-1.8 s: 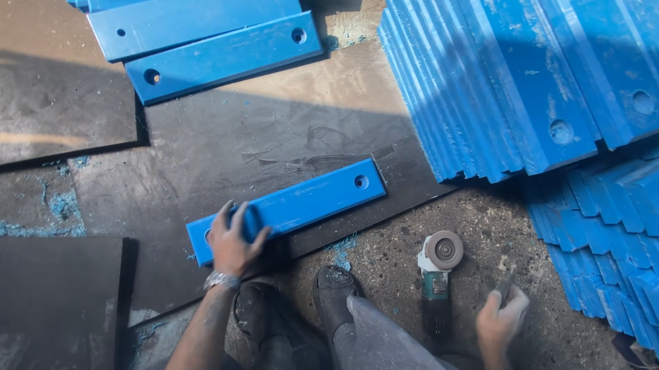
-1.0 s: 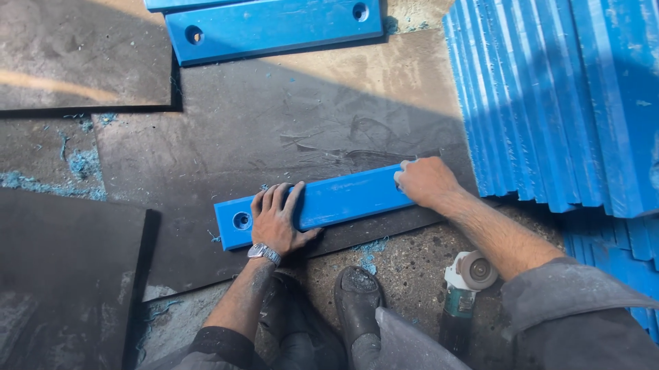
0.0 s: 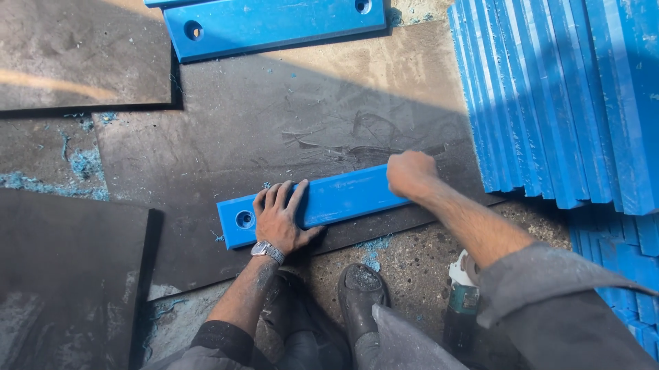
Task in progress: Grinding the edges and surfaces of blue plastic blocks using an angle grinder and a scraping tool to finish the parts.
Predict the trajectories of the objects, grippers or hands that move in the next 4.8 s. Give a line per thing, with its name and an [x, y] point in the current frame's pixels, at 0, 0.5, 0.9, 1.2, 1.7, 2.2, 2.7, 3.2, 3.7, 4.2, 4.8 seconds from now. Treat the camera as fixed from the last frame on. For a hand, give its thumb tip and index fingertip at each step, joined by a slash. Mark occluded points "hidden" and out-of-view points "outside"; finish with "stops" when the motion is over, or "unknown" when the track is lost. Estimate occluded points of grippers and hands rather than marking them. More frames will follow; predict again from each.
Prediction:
blue plastic block with two holes: [321, 201] [322, 199] [377, 186] [383, 185] [390, 184] [387, 185] [384, 184] [388, 180] [383, 182] [387, 184] [415, 189]
small hand scraping tool: [440, 168] [458, 164] [441, 198] [393, 209] [319, 203] [320, 190] [335, 187] [350, 184] [350, 241] [364, 247] [422, 226]
left hand: [320, 229]/[303, 181] [286, 241]/[280, 183] [333, 227]/[321, 176] [314, 229]/[291, 180] [313, 232]/[288, 185] [313, 233]/[287, 187] [311, 229]/[286, 185] [314, 229]/[288, 182] [292, 192]/[288, 188] [303, 196]/[292, 180] [348, 237]/[338, 186]
right hand: [400, 178]/[403, 177] [458, 167]/[461, 171] [441, 203]/[440, 197] [388, 216]/[385, 201] [318, 209]/[322, 203] [317, 194]/[327, 186] [314, 218]/[321, 215] [345, 186]/[364, 192] [358, 242]/[356, 242] [366, 237]/[362, 245] [405, 217]/[402, 236]

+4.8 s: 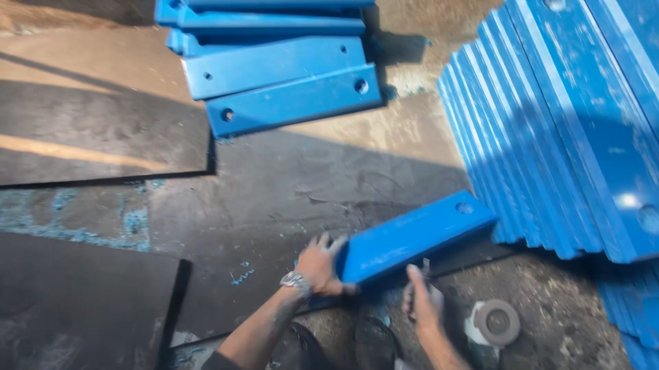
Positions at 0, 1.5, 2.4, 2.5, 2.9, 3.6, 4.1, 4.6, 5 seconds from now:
blue plastic block with two holes: [412, 241] outside outside outside outside hidden hidden hidden hidden
blue plastic block with two holes: hidden [582, 95] [478, 214] [435, 237] [326, 284] [344, 253] [349, 246] [344, 251] [349, 259]
small hand scraping tool: [425, 277] [500, 276] [560, 323] [529, 336] [456, 284] [420, 364] [416, 358] stops
angle grinder: [488, 341] [488, 341] [488, 341] [488, 341] [488, 341] [488, 341] [478, 351] [484, 343] [478, 316]
left hand: [351, 287]/[343, 238] [335, 299]/[331, 282] [425, 248]/[430, 230] [395, 233]/[408, 218] [290, 269]/[294, 270] [327, 240]/[344, 261] [350, 251]/[339, 230] [321, 264]/[323, 242] [322, 263]/[324, 248]
right hand: [407, 268]/[407, 288] [476, 272]/[472, 266] [515, 319]/[527, 289] [501, 331]/[503, 303] [429, 294]/[440, 263] outside/[429, 352] outside outside/[465, 360] [473, 346]/[470, 319]

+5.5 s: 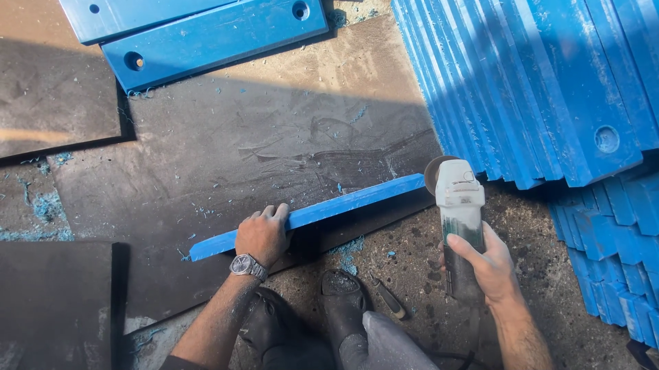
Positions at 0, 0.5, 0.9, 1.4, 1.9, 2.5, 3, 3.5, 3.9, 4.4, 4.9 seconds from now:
blue plastic block with two holes: [311, 216] [309, 216] [309, 216] [309, 215] [313, 213] [311, 214] [362, 199] [361, 202] [354, 202] [355, 201] [347, 202]
angle grinder: [460, 224] [449, 224] [379, 240] [469, 232] [394, 244] [399, 249] [411, 259] [341, 267] [309, 282] [242, 297] [289, 278]
left hand: [283, 224]/[282, 211] [283, 224]/[282, 212] [281, 222]/[281, 211] [282, 224]/[280, 213] [245, 235]/[245, 223] [249, 234]/[250, 223] [293, 228]/[294, 213] [269, 245]/[269, 222] [266, 244]/[264, 222] stops
right hand: [452, 238]/[452, 226] [441, 241]/[444, 228] [378, 267]/[386, 236] [461, 247]/[459, 232] [402, 255]/[405, 226] [415, 257]/[412, 236] [427, 271]/[423, 244] [369, 274]/[372, 241] [350, 286]/[353, 252] [306, 297]/[312, 249] [339, 284]/[341, 250]

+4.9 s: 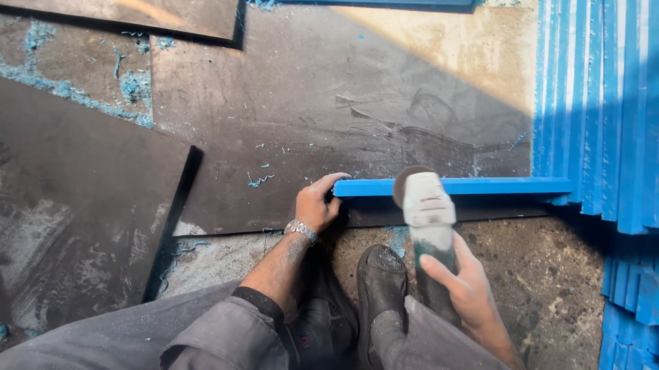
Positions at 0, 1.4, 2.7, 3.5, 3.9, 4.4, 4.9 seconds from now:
blue plastic block with two holes: [453, 188] [454, 194] [434, 193] [411, 174] [477, 102] [457, 219] [513, 211]
angle grinder: [431, 236] [419, 253] [442, 255] [536, 299] [539, 296] [587, 324] [627, 340]
left hand: [339, 196]/[347, 175] [339, 204]/[353, 179] [330, 204]/[351, 177] [316, 191]/[322, 158] [453, 112]/[458, 22] [448, 250]/[504, 232] [504, 232]/[542, 202]
right hand: [423, 262]/[424, 232] [421, 269]/[413, 243] [435, 272]/[433, 249] [530, 299]/[520, 279] [530, 304]/[517, 280] [555, 360]/[548, 294] outside/[589, 292]

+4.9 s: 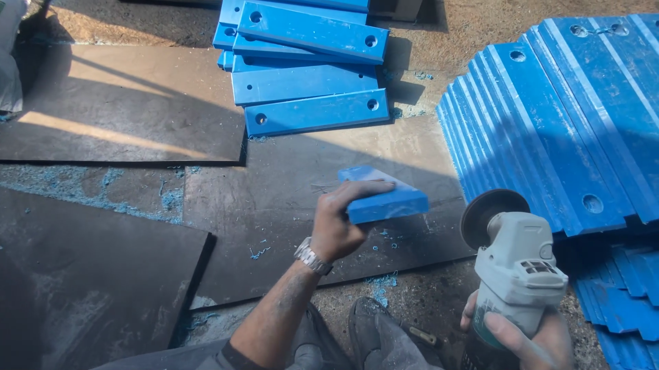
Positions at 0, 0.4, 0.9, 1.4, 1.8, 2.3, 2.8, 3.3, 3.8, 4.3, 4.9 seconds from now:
blue plastic block with two holes: [382, 195] [402, 199] [402, 202] [403, 202] [397, 199] [401, 203] [411, 209] [419, 208] [400, 161] [366, 224] [368, 242]
angle grinder: [514, 288] [521, 293] [495, 291] [495, 289] [453, 285] [465, 293] [535, 312] [556, 324] [520, 322] [504, 321] [497, 280]
left hand: [386, 210]/[389, 186] [405, 222]/[417, 200] [410, 226]/[419, 202] [410, 226]/[420, 203] [420, 229]/[418, 203] [428, 231]/[430, 204] [437, 244]/[439, 211] [454, 251]/[458, 217] [373, 172]/[370, 150] [382, 229]/[389, 214] [337, 243]/[334, 233]
right hand: [492, 318]/[490, 269] [497, 320]/[495, 284] [472, 317]/[475, 291] [475, 320]/[478, 290] [440, 325]/[446, 273] [452, 336]/[459, 286] [523, 350]/[519, 295] [562, 356]/[549, 328] [520, 324]/[507, 321] [491, 330]/[493, 323] [479, 272]/[486, 272]

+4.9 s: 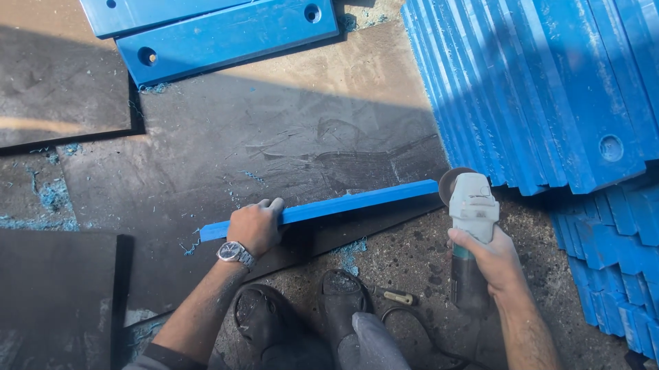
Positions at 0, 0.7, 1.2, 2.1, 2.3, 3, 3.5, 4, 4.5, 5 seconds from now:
blue plastic block with two holes: [321, 211] [326, 212] [366, 198] [370, 201] [368, 202] [357, 208] [347, 210] [327, 195] [516, 323] [519, 323]
angle grinder: [472, 236] [445, 244] [386, 261] [379, 260] [436, 235] [360, 267] [475, 243] [465, 289] [597, 351] outside
left hand: [284, 220]/[277, 210] [253, 231]/[249, 216] [269, 241]/[261, 221] [271, 243]/[269, 223] [269, 246]/[268, 224] [253, 248]/[258, 223] [250, 246]/[256, 223] [283, 213]/[256, 172] [515, 348]/[549, 328] [505, 346]/[548, 334]
right hand: [452, 233]/[458, 225] [428, 254]/[434, 242] [371, 284]/[375, 264] [367, 274]/[369, 260] [421, 238]/[423, 233] [352, 290]/[353, 266] [465, 245]/[461, 240] [453, 303]/[450, 285] outside/[574, 325] outside

